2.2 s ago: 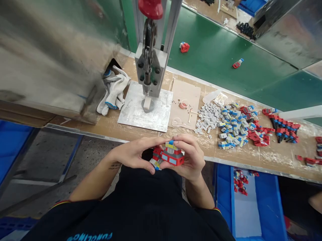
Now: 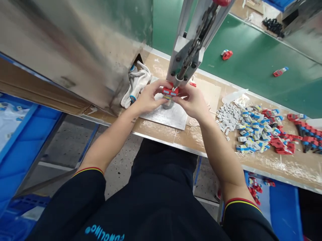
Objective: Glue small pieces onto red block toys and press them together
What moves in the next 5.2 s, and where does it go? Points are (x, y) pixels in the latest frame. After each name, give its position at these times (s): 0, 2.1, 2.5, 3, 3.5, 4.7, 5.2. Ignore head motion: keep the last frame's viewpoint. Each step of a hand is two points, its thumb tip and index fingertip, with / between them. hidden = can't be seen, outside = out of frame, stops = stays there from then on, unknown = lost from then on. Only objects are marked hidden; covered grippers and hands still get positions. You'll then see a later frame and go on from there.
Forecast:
press lever with red handle: (222, 2) (183, 100) (174, 105) (170, 105) (169, 103) (167, 104) (173, 102)
right hand: (168, 98)/(168, 86) (173, 127)/(168, 120) (183, 118)/(187, 106) (158, 130)/(186, 115) (155, 130)/(177, 121) (155, 126)/(174, 116) (158, 119)/(175, 114)

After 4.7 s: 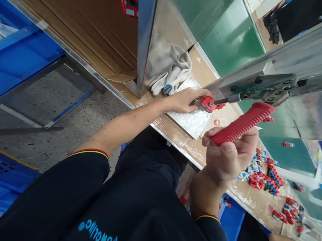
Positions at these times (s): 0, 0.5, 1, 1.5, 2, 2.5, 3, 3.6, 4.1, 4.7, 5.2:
red block toy with blue and yellow head: (206, 103) (204, 104) (204, 103) (197, 101) (198, 101) (199, 101) (208, 106) stops
red block toy with blue and yellow head: (220, 106) (220, 106) (220, 106) (220, 106) (238, 108) (231, 178) (207, 176) (209, 181) (202, 168) (205, 169) (204, 170)
press lever with red handle: (242, 124) (233, 120) (224, 112) stops
left hand: (194, 108)/(213, 100) (194, 108)/(213, 101) (195, 109)/(213, 100) (197, 110)/(202, 101) unknown
right hand: (222, 141)/(234, 136) (209, 129)/(220, 130) (204, 119)/(206, 126) (237, 112)/(244, 107) (228, 114)/(234, 100) (227, 184)/(236, 171) (201, 182)/(211, 170) (195, 183)/(217, 176) (197, 177)/(212, 163) (207, 175)/(201, 162) (208, 180)/(201, 164)

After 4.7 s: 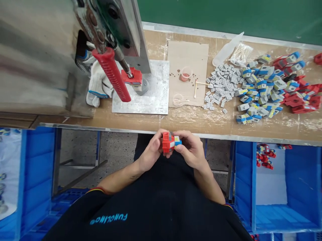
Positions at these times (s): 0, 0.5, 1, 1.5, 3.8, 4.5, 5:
red block toy with blue and yellow head: (171, 143) (168, 144) (166, 143) (162, 150) hidden hidden hidden
red block toy body without head: hidden hidden hidden hidden (50, 168) (158, 111) (154, 108)
left hand: (162, 138)/(170, 141) (163, 137)/(169, 142) (163, 145)/(168, 141) (165, 166)/(168, 139) (86, 157)/(104, 142) (162, 115)/(164, 103) (150, 104)/(158, 99)
right hand: (173, 147)/(170, 136) (175, 152)/(168, 139) (172, 151)/(171, 137) (169, 157)/(169, 148) (198, 103)/(201, 97) (176, 95)/(173, 98) (179, 95)/(177, 99)

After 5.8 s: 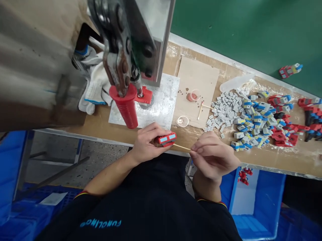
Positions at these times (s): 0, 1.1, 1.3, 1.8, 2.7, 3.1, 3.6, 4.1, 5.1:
red block toy body without head: (166, 139) (166, 140) (166, 140) (166, 140) (152, 137) (161, 141) (177, 145) (173, 143) (170, 150)
thin wooden glue stick: (182, 147) (175, 147) (177, 146) (176, 147) (188, 125) stops
small gray plastic piece: hidden hidden hidden hidden hidden hidden (193, 152) (176, 150) (172, 156)
left hand: (176, 141)/(173, 135) (173, 142)/(174, 137) (174, 141)/(175, 137) (173, 141)/(174, 137) (158, 143)/(158, 134) (166, 147)/(168, 138) (180, 154)/(179, 140) (172, 150)/(173, 142) (168, 153)/(173, 147)
right hand: (190, 148)/(196, 156) (178, 145)/(181, 154) (179, 144)/(181, 153) (179, 144)/(180, 154) (197, 126)/(199, 121) (213, 132)/(211, 132) (194, 152)/(192, 152) (177, 150)/(178, 151) (168, 160)/(171, 142)

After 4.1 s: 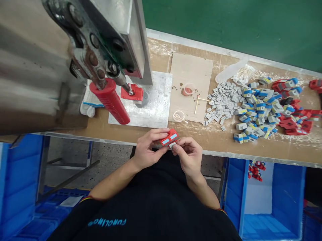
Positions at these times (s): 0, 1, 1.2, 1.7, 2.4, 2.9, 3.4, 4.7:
red block toy body without head: (169, 138) (166, 144) (167, 146) (167, 151) (166, 150) (170, 158) (168, 158) (168, 153)
small gray plastic piece: (172, 145) (168, 150) (169, 152) (169, 156) hidden hidden hidden hidden
left hand: (169, 145)/(168, 136) (165, 148)/(168, 141) (166, 152)/(169, 145) (170, 156)/(173, 145) (168, 148)/(168, 147) (171, 168)/(177, 163) (171, 164)/(172, 159) (171, 160)/(172, 149)
right hand: (172, 144)/(175, 146) (164, 154)/(167, 137) (161, 158)/(166, 139) (170, 157)/(168, 144) (166, 158)/(162, 153) (169, 167)/(171, 160) (170, 159)/(168, 157) (169, 154)/(166, 154)

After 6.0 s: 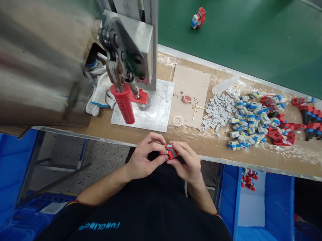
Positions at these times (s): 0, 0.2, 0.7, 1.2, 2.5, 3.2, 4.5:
red block toy body without head: (171, 151) (170, 153) (168, 149) (165, 143) (155, 132) (160, 139) (156, 134)
thin wooden glue stick: (181, 124) (181, 124) (181, 124) (181, 124) (183, 120) (168, 138) (181, 120)
left hand: (167, 154)/(167, 154) (167, 156)/(167, 156) (164, 149)/(159, 153) (165, 156)/(164, 140) (163, 139)/(159, 128) (170, 147)/(166, 137) (163, 139)/(161, 131)
right hand: (167, 161)/(171, 142) (166, 161)/(170, 143) (162, 159)/(171, 139) (169, 157)/(173, 137) (188, 121)/(188, 123) (174, 139)/(178, 143) (184, 120)/(184, 123)

